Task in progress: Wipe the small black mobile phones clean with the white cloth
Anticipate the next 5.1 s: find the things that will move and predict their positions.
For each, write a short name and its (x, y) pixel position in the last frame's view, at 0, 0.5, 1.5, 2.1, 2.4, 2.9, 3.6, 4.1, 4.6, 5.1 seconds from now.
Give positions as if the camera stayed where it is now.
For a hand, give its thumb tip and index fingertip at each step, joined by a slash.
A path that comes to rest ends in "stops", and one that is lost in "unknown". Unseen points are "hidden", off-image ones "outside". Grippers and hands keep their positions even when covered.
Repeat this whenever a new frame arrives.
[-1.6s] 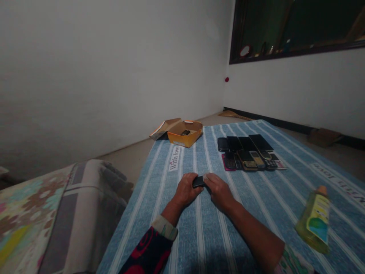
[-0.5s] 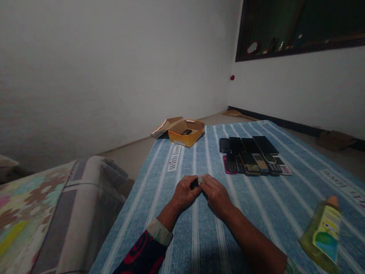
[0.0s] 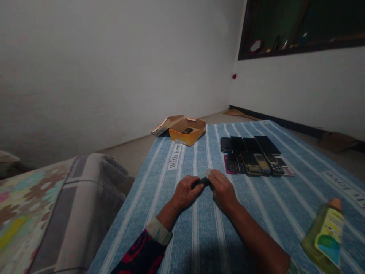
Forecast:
small black mobile phone: (202, 181) (202, 181) (205, 174) (207, 175) (207, 174) (207, 172) (193, 186) (187, 192) (196, 188) (194, 190)
small white cloth: (209, 174) (209, 173) (208, 173) (214, 174) (216, 175) (215, 172) (201, 184) (191, 185) (206, 177) (201, 179)
left hand: (202, 185)/(202, 185) (201, 183)/(201, 185) (206, 178)/(205, 180) (210, 177)/(209, 177) (211, 175)/(211, 174) (210, 172)/(213, 172) (192, 190)/(196, 185) (194, 195)/(198, 188) (190, 195)/(194, 187) (195, 196)/(196, 195)
right hand: (212, 183)/(202, 177) (214, 181)/(204, 174) (214, 179)/(203, 171) (214, 178)/(208, 170) (215, 178)/(210, 168) (215, 175)/(211, 167) (206, 189)/(194, 182) (194, 192)/(186, 189) (209, 182)/(201, 178) (204, 187)/(194, 181)

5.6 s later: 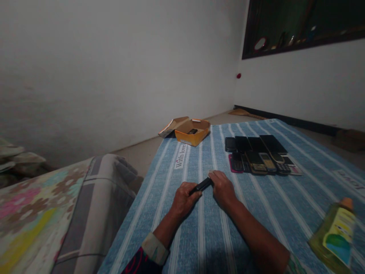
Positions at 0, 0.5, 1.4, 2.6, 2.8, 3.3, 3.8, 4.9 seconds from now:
small black mobile phone: (202, 185) (201, 187) (204, 191) (199, 192) (202, 191) (205, 190) (204, 193) (211, 189)
small white cloth: (211, 174) (208, 176) (210, 180) (201, 188) (209, 184) (213, 182) (207, 185) (216, 182)
left hand: (201, 193)/(201, 192) (203, 190)/(202, 192) (201, 199)/(200, 182) (202, 197)/(198, 181) (203, 198)/(200, 184) (206, 197)/(203, 189) (206, 196)/(205, 188) (208, 196)/(207, 190)
right hand: (214, 180)/(206, 176) (210, 183)/(202, 179) (211, 184)/(206, 185) (205, 195)/(199, 191) (213, 192)/(205, 187) (220, 191)/(209, 183) (209, 189)/(204, 190) (221, 188)/(209, 180)

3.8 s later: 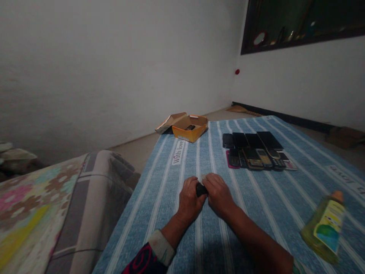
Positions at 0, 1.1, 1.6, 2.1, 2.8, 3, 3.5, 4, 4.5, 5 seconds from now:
small black mobile phone: (201, 189) (207, 184) (208, 184) (205, 180) (204, 179) (208, 183) (205, 179) (203, 179) stops
small white cloth: (204, 180) (213, 177) (211, 178) (214, 179) (212, 177) stops
left hand: (203, 191)/(202, 184) (205, 191)/(204, 186) (210, 189)/(209, 184) (209, 184)/(205, 181) (209, 183)/(205, 181) (212, 187)/(209, 183) (211, 183)/(206, 182) (210, 183)/(205, 184) stops
right hand: (206, 184)/(201, 185) (218, 183)/(206, 175) (217, 184)/(206, 176) (217, 183)/(206, 174) (217, 183)/(205, 173) (218, 183)/(206, 174) (217, 183)/(206, 172) (217, 181)/(205, 174) stops

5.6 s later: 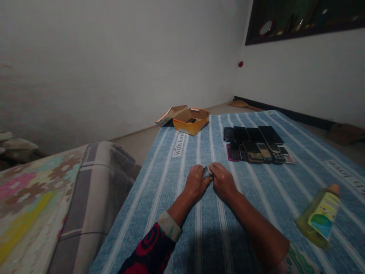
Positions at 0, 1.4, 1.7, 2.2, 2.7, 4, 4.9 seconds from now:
small black mobile phone: (205, 173) (200, 175) (204, 175) (205, 172) (212, 174) (216, 177) (214, 178)
small white cloth: (210, 170) (205, 172) (208, 169) (208, 171) (216, 173) (220, 174) (217, 172)
left hand: (210, 177)/(207, 175) (200, 183)/(200, 181) (205, 183)/(203, 180) (205, 179)/(204, 178) (215, 181)/(211, 180) (218, 187)/(216, 182) (215, 186)/(214, 181)
right hand: (214, 172)/(205, 168) (208, 180)/(200, 177) (211, 175)/(204, 170) (209, 178)/(205, 181) (219, 180)/(216, 182) (221, 182)/(220, 183) (221, 177)/(217, 181)

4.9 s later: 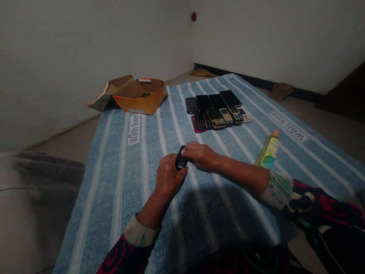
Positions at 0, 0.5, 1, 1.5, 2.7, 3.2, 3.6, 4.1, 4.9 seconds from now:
small black mobile phone: (181, 158) (178, 160) (176, 165) (176, 162) (180, 158) (179, 159) (180, 156) (182, 155) (184, 144)
small white cloth: (183, 151) (180, 153) hidden hidden hidden hidden hidden hidden (188, 139)
left hand: (184, 166)/(182, 161) (183, 168)/(178, 162) (178, 166)/(175, 166) (174, 167)/(177, 162) (174, 165)/(178, 160) (174, 165)/(179, 159) (173, 166)/(178, 159) (183, 164)/(177, 158) (189, 147)/(184, 145)
right hand: (188, 155)/(185, 160) (183, 159)/(183, 163) (173, 163)/(175, 166) (174, 157)/(175, 160) (183, 152)/(183, 156) (182, 152)/(182, 156) (188, 147)/(183, 151) (189, 149)/(183, 151) (187, 141)/(179, 141)

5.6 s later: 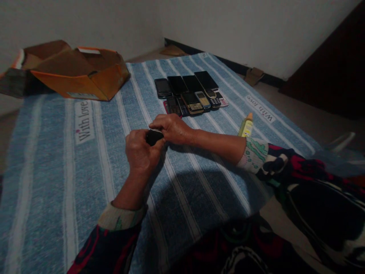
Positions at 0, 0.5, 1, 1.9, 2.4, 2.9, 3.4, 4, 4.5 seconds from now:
small black mobile phone: (153, 137) (154, 137) (147, 137) (143, 139) (142, 137) (134, 138) (127, 145) (127, 158) (127, 160)
small white cloth: (156, 129) (157, 130) (149, 132) (150, 136) (146, 134) (136, 132) (129, 141) (133, 148) hidden
left hand: (161, 139)/(153, 138) (162, 138)/(155, 138) (155, 137)/(152, 137) (152, 139)/(147, 138) (153, 140)/(146, 132) (146, 140)/(139, 127) (143, 150)/(136, 139) (138, 158)/(134, 165) (136, 162)/(133, 168)
right hand: (156, 133)/(155, 138) (162, 136)/(158, 140) (154, 139)/(149, 144) (158, 139)/(143, 142) (155, 135)/(136, 136) (144, 137)/(127, 133) (136, 146)/(123, 145) (135, 154)/(132, 156) (131, 162)/(126, 158)

